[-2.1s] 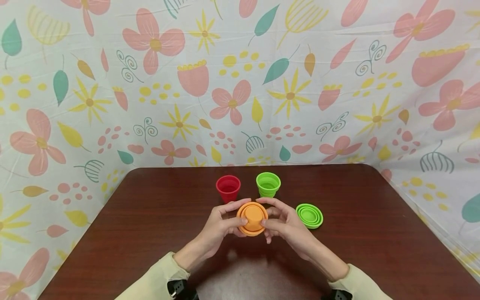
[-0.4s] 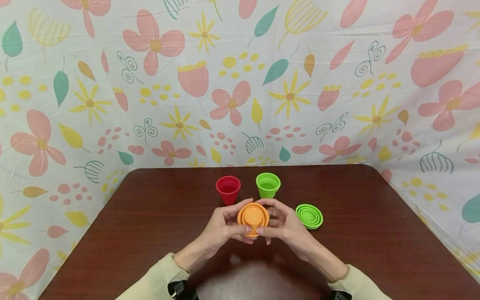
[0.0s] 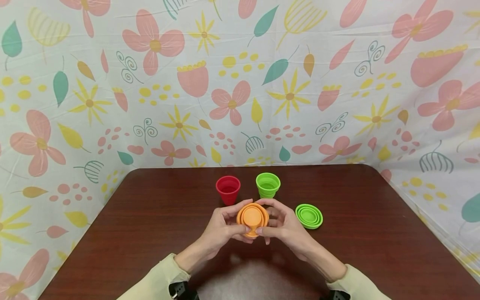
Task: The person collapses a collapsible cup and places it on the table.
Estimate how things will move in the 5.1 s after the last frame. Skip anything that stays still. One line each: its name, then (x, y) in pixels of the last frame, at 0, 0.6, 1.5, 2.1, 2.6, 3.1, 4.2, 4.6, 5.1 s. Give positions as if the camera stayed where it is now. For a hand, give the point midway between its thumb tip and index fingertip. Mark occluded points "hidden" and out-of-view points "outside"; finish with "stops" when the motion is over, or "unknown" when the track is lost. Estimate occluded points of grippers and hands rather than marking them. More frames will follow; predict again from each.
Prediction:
left hand: (260, 215) (259, 216) (259, 215) (258, 212) (259, 214) (256, 211) (255, 215) (254, 217) (250, 218)

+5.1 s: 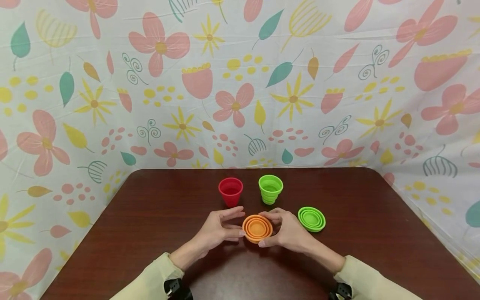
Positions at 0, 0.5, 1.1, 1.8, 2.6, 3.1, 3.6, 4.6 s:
left hand: (253, 220) (253, 223) (253, 224) (256, 226) (230, 195) (229, 189) (232, 188) (233, 191)
right hand: (266, 229) (270, 230) (271, 229) (267, 224) (257, 202) (252, 197) (250, 193) (246, 195)

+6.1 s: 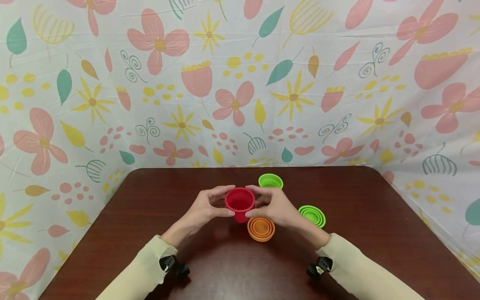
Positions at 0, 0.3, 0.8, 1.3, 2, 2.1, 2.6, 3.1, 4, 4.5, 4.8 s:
red collapsible cup: (240, 203) (244, 205) (249, 209) (254, 212) (254, 216) (254, 217) (256, 219) stops
left hand: (243, 199) (247, 200) (252, 203) (256, 206) stops
right hand: (253, 200) (257, 202) (263, 204) (267, 207) (268, 208) (268, 208) (270, 207) (271, 207) (271, 210) stops

